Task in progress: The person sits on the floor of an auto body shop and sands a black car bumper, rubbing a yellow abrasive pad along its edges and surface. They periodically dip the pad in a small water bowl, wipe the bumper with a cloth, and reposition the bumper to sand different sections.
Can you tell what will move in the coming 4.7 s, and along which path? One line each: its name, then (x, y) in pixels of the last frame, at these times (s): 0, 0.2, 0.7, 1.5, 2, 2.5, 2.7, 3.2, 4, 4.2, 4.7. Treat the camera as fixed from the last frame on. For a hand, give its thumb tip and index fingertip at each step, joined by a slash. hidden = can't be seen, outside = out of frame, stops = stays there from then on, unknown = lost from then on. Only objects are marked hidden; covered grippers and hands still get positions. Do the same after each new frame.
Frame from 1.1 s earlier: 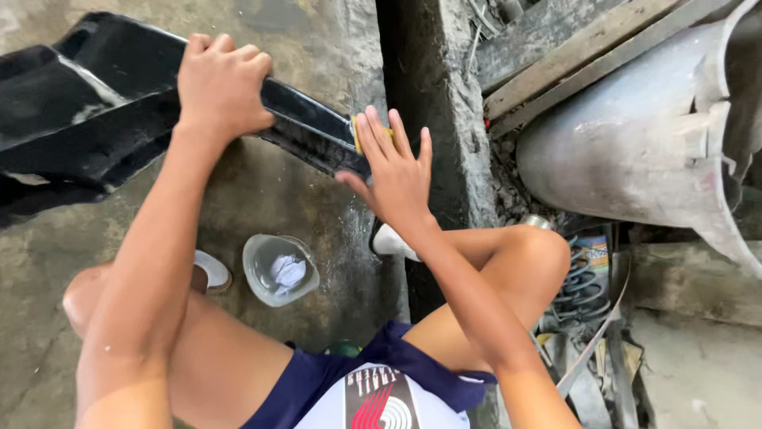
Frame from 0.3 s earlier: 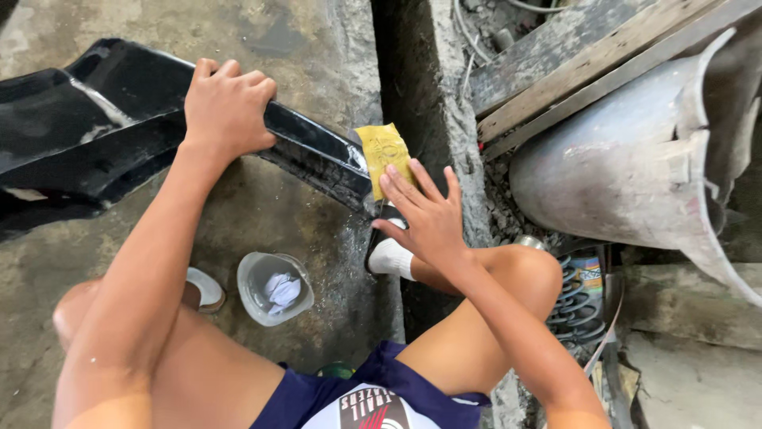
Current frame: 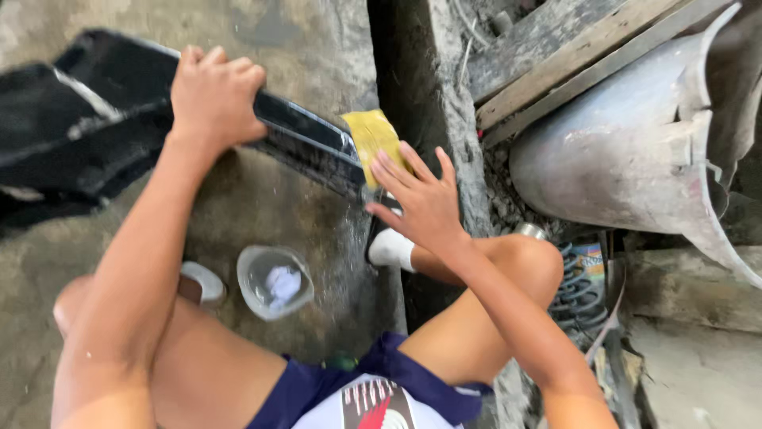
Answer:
yellow abrasive pad: (375, 143) (356, 138) (350, 138) (369, 136) (365, 128) (346, 118) (361, 129) (346, 117) (362, 119) (372, 127) (352, 114)
left hand: (257, 117)/(250, 93) (252, 119)/(248, 91) (249, 121)/(243, 94) (264, 117)/(263, 92) (265, 113)/(262, 85) (268, 112)/(265, 86) (263, 113)/(261, 88) (267, 104)/(268, 85) (279, 105)/(276, 80) (279, 107)/(275, 79) (276, 108)/(270, 83)
right hand: (358, 205)/(366, 160) (356, 207)/(366, 160) (351, 209)/(351, 161) (361, 206)/(365, 159) (358, 201)/(366, 151) (353, 204)/(362, 151) (351, 203)/(360, 150) (355, 204)/(366, 147) stops

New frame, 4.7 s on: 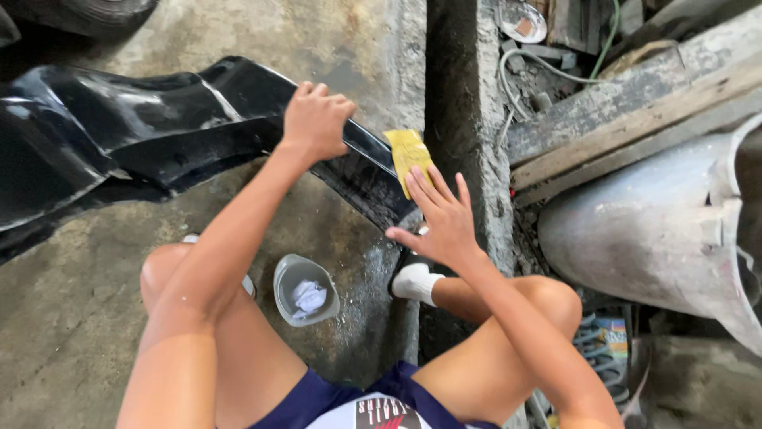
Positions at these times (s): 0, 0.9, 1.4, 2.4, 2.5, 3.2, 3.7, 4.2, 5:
yellow abrasive pad: (410, 157) (429, 177) (406, 158) (393, 145) (408, 161) (402, 168) (392, 152) (386, 149) (396, 142)
small white cloth: (308, 297) (308, 297) (308, 297) (308, 297) (308, 297) (308, 297) (312, 300) (305, 315) (321, 296)
left hand: (342, 143)/(342, 122) (339, 141)/(340, 122) (339, 138)/(339, 119) (332, 139)/(335, 114) (331, 138)/(335, 116) (335, 141)/(345, 104) (320, 293)/(309, 265) (336, 304)/(323, 296) (340, 301)/(329, 293)
right hand: (400, 241)/(420, 187) (398, 243)/(418, 190) (393, 233)/(416, 180) (378, 216)/(401, 170) (388, 222)/(410, 178) (388, 183)/(396, 150) (391, 155)/(399, 159) (387, 152)/(395, 160) (417, 135)/(401, 137)

